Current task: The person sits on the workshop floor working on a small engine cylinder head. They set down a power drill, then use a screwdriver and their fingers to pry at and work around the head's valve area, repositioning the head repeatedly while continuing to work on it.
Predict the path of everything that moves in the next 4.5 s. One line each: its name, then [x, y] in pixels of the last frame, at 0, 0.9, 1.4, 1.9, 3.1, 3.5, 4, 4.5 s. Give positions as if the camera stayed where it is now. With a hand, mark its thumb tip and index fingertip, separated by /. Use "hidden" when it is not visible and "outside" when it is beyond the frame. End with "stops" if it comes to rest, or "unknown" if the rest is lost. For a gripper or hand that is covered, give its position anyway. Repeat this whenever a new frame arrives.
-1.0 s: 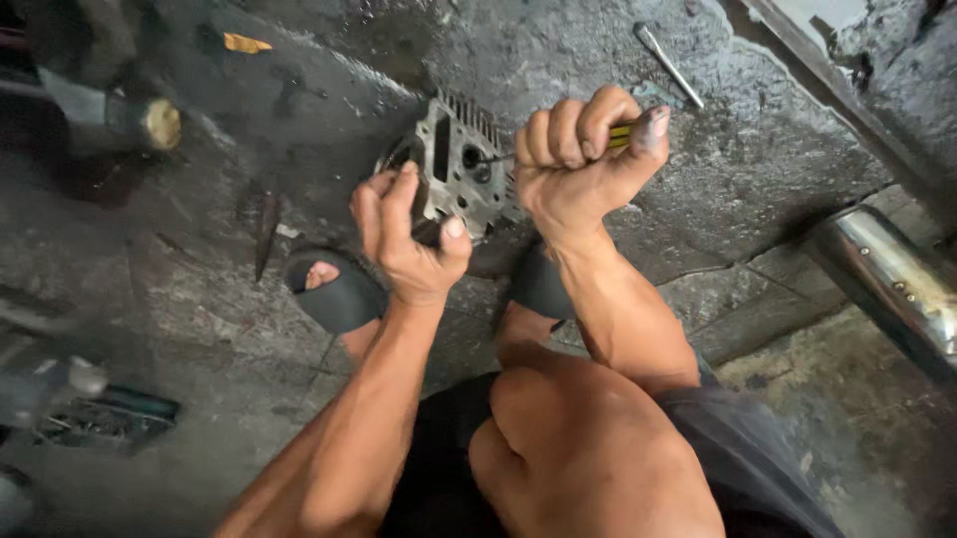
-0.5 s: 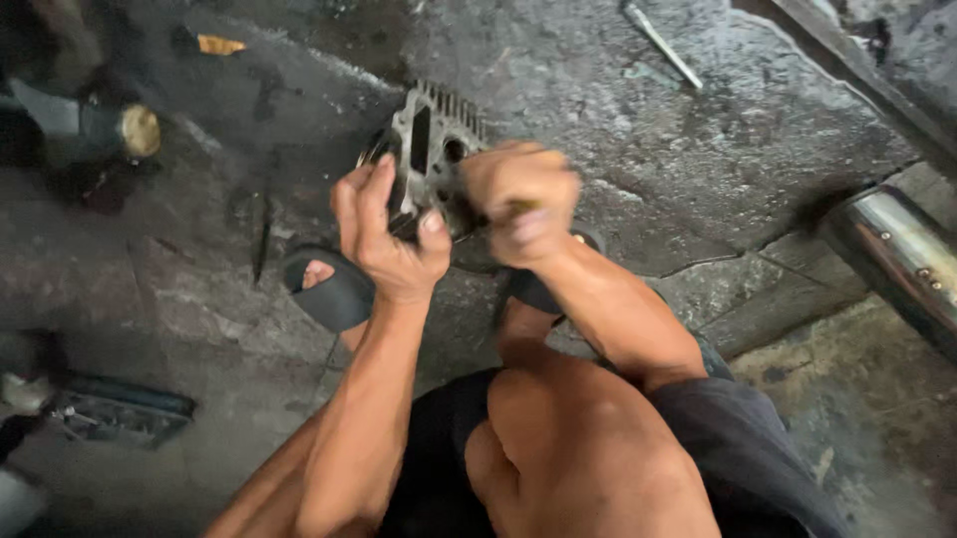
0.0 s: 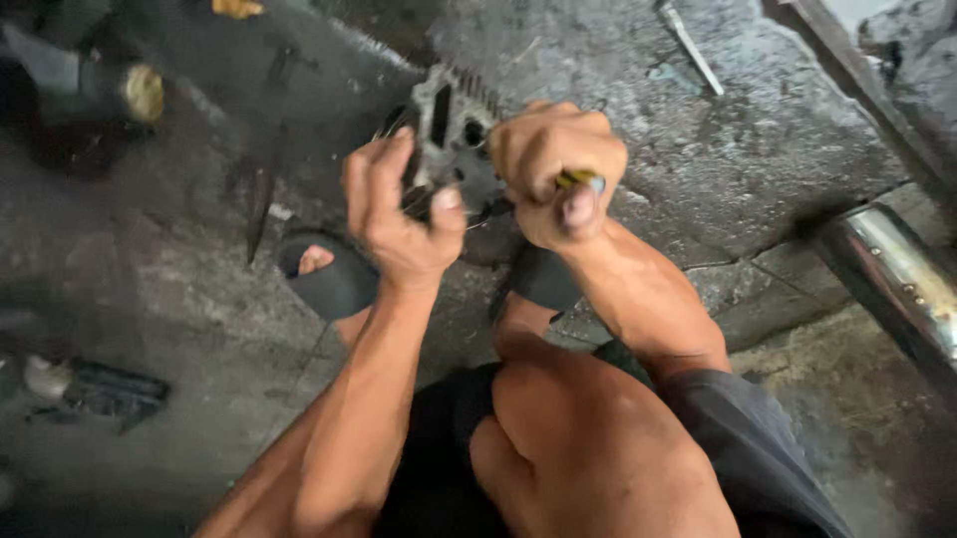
yellow and black screwdriver: [565, 179] [628, 275] [636, 252] [619, 254] [650, 261] [635, 260] [568, 226] [535, 210]
left hand: [450, 165]/[398, 106] [411, 120]/[370, 81] [385, 136]/[352, 89] [349, 136]/[349, 94] [354, 132]/[348, 95] [478, 208]/[375, 121] [457, 217]/[393, 131] [451, 222]/[392, 128]
right hand: [618, 230]/[560, 203] [686, 313]/[597, 278] [689, 275]/[592, 262] [674, 274]/[577, 268] [716, 293]/[617, 273] [703, 291]/[619, 279] [570, 261]/[562, 191] [569, 307]/[546, 209]

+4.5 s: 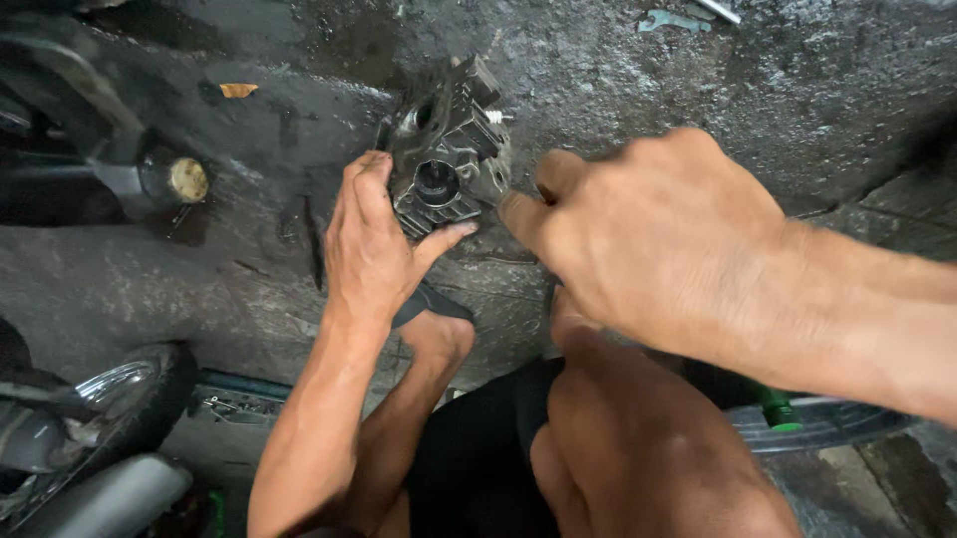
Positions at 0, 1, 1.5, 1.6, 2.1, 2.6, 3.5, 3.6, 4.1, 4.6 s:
grey finned engine cylinder head: [447, 149] [445, 154] [449, 143] [449, 140] [457, 153] [457, 146] [450, 152] [454, 153] [454, 151] [464, 166]
yellow and black screwdriver: [523, 209] [507, 235] [502, 223] [484, 198] hidden hidden [536, 253] [526, 240] [536, 247] [530, 248]
left hand: [468, 228]/[385, 157] [465, 226]/[380, 168] [468, 217]/[382, 161] [464, 210]/[378, 158] [479, 214]/[392, 168] [481, 213]/[397, 169] [474, 225]/[390, 171] [478, 224]/[393, 173] [476, 216]/[388, 170] [494, 226]/[406, 201]
right hand: [576, 303]/[537, 205] [566, 293]/[523, 228] [525, 257]/[505, 219] [517, 261]/[506, 230] [536, 271]/[520, 234] [537, 273]/[517, 233] [558, 285]/[547, 243] [545, 274]/[536, 242] [535, 258]/[524, 233] [538, 267]/[534, 236]

